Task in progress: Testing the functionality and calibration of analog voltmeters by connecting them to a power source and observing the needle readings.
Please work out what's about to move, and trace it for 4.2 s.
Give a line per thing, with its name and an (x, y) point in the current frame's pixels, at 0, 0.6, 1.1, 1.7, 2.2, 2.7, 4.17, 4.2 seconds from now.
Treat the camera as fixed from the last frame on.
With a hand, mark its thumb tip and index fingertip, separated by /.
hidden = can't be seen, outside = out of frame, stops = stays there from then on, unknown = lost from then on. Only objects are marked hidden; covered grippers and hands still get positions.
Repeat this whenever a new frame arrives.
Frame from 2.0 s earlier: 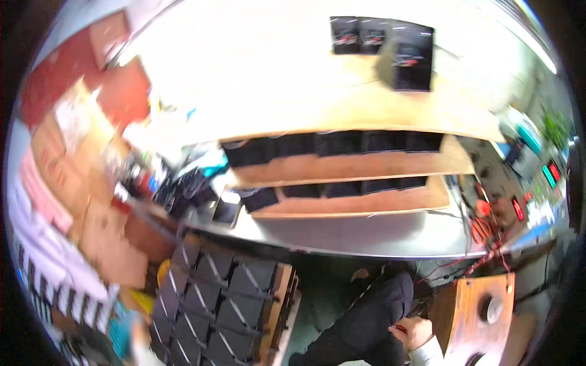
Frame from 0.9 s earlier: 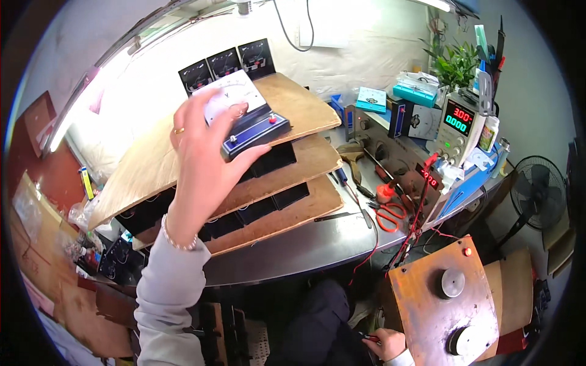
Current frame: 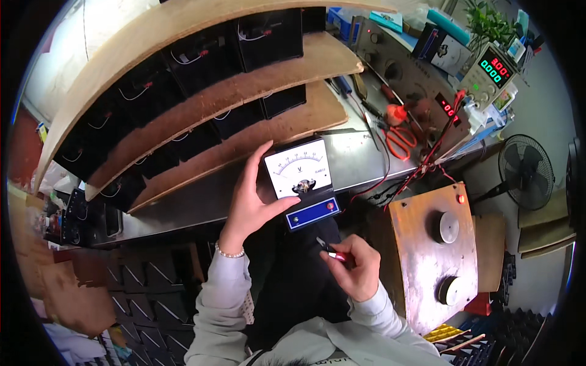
analog voltmeter with white dial and blue panel: (301, 181) (303, 186) (301, 184) (323, 205) (463, 290) (464, 288) (294, 194) (293, 191)
red alligator clip test lead: (338, 256) (348, 238) (341, 216) hidden hidden hidden (328, 231) (329, 228)
black alligator clip test lead: (326, 246) (309, 236) (308, 231) hidden hidden hidden (299, 242) (300, 239)
left hand: (298, 202)/(270, 147) (300, 204)/(266, 147) (300, 203)/(266, 145) (325, 232)/(305, 177) (348, 274)/(357, 258) (346, 284)/(355, 269) (290, 209)/(263, 158) (291, 209)/(264, 159)
right hand: (323, 255)/(335, 251) (333, 242)/(345, 235) (338, 223)/(351, 218) (314, 246)/(369, 198) (445, 288)/(468, 305) (446, 286)/(469, 303) (323, 238)/(336, 228) (324, 237)/(336, 228)

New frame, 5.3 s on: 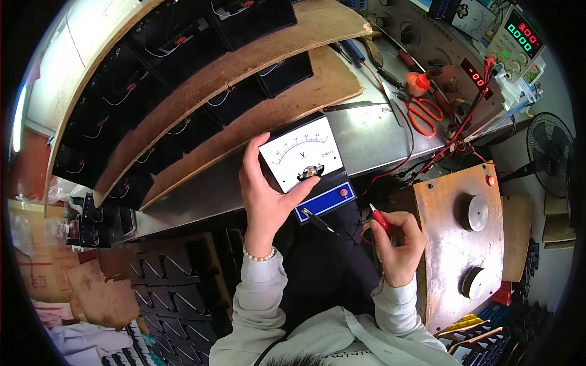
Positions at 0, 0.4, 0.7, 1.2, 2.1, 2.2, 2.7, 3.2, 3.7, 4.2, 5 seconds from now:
analog voltmeter with white dial and blue panel: (307, 167) (307, 168) (307, 166) (305, 167) (302, 167) (305, 166) (304, 165) (310, 167) (228, 243) hidden hidden
red alligator clip test lead: (379, 218) (368, 197) (362, 186) (361, 188) (357, 205) (354, 204) (348, 205) (353, 201) (325, 268) (358, 228) (418, 212)
black alligator clip test lead: (318, 221) (317, 221) (319, 222) (317, 222) (314, 222) (316, 221) (312, 221) (322, 220) (305, 261) (344, 226) hidden
left hand: (313, 179)/(264, 137) (308, 182)/(263, 137) (309, 182)/(265, 137) (311, 183)/(263, 136) (310, 185)/(260, 137) (309, 190)/(262, 133) (299, 188)/(255, 123) (305, 192)/(259, 133) (241, 258)/(187, 245) (137, 329)/(129, 317) (65, 271)/(49, 267)
right hand: (371, 224)/(384, 220) (361, 202)/(370, 194) (354, 193)/(358, 184) (353, 193)/(359, 184) (352, 213)/(365, 207) (353, 213)/(363, 207) (344, 214)/(357, 207) (351, 210)/(360, 204) (310, 270)/(311, 261) (350, 232)/(353, 225) (409, 210)/(416, 208)

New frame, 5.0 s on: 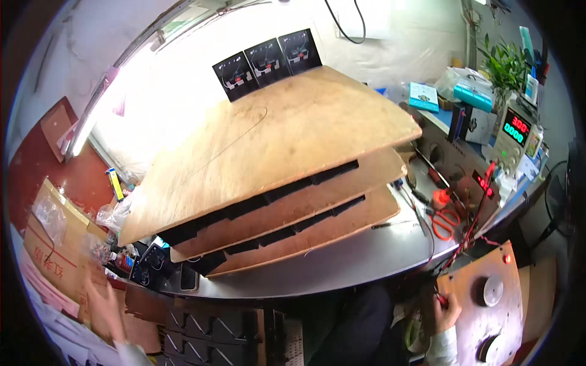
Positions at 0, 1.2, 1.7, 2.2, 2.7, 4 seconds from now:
analog voltmeter with white dial and blue panel: (235, 76) (171, 119) (166, 172) (339, 259) (363, 265) (363, 267)
black-cased analog voltmeter: (267, 62) (212, 97) (205, 117) stops
black-cased analog voltmeter: (299, 51) (268, 83) (256, 89) stops
red alligator clip test lead: (441, 299) (437, 308) (443, 309) (394, 341) (397, 327) (391, 295)
black alligator clip test lead: hidden hidden hidden (385, 335) (390, 318) (361, 307)
left hand: (105, 288)/(88, 274) (224, 126)/(258, 110) (135, 183)/(139, 156) (340, 301)/(347, 294) (356, 287)/(329, 261) (356, 281)/(333, 232)
right hand: (434, 298)/(440, 297) (436, 304)/(437, 298) (437, 306)/(440, 310) (388, 343)/(395, 336) (391, 327)/(398, 321) (388, 302)/(398, 299)

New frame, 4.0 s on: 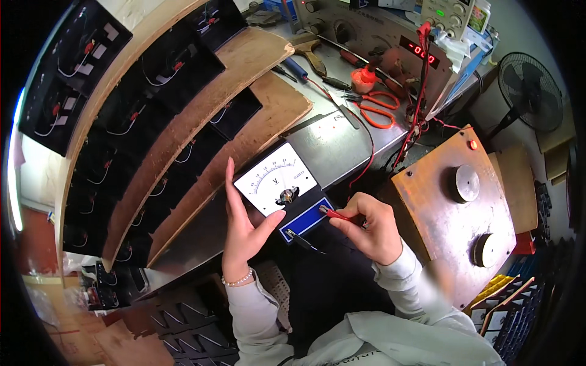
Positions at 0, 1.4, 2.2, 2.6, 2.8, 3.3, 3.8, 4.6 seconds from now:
analog voltmeter with white dial and blue panel: (282, 190) (491, 239) (492, 236) (493, 216) (473, 161) (468, 154) (276, 204) (282, 194)
left hand: (281, 210)/(230, 160) (366, 277)/(378, 240) (358, 292)/(363, 261) (350, 294)/(353, 264) (342, 293)/(345, 263) (327, 287)/(328, 262) (296, 226)/(229, 206) (287, 216)/(234, 164)
right hand: (332, 225)/(345, 218) (473, 244)/(504, 252) (472, 241)/(504, 252) (474, 226)/(512, 228) (457, 178)/(494, 175) (455, 166)/(487, 164) (303, 242)/(313, 170) (325, 236)/(337, 216)

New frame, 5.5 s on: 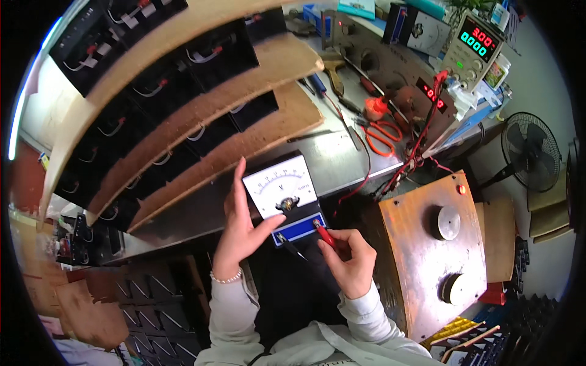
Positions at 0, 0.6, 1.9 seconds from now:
analog voltmeter with white dial and blue panel: (285, 197) (447, 208) (288, 194)
red alligator clip test lead: (324, 234) hidden (330, 217)
left hand: (283, 216)/(243, 162) (326, 261)/(319, 225) (288, 217)/(236, 177)
right hand: (319, 245)/(331, 233) (416, 222)/(460, 219) (307, 229)/(324, 182)

